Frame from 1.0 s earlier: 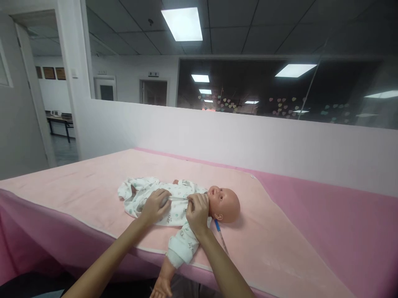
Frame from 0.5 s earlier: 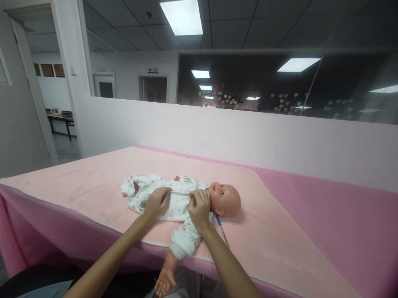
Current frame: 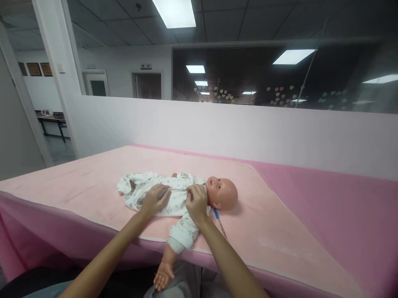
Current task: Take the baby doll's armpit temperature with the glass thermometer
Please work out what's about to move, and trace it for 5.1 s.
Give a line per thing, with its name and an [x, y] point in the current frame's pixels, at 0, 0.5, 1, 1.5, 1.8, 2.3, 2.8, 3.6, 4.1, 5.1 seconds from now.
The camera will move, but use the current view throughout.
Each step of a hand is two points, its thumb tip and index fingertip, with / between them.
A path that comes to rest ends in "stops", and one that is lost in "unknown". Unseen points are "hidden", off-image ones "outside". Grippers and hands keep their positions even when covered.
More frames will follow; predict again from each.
glass thermometer with blue end: [220, 224] [220, 224] [220, 224] [217, 209] [207, 193] [195, 175] hidden hidden hidden hidden
left hand: [169, 191]/[171, 189] [170, 190]/[167, 189] [196, 184]/[199, 182] [189, 174]/[190, 176] [188, 174]/[189, 176] [187, 172]/[188, 175] [188, 170]/[189, 175] [191, 176]/[185, 179] stops
right hand: [192, 192]/[186, 192] [191, 191]/[186, 191] [225, 229]/[226, 229] [235, 219]/[229, 225] [202, 178]/[198, 179] [205, 170]/[200, 171] [194, 177]/[193, 177] [219, 174]/[218, 179] [230, 175]/[225, 177] [229, 176]/[224, 180]

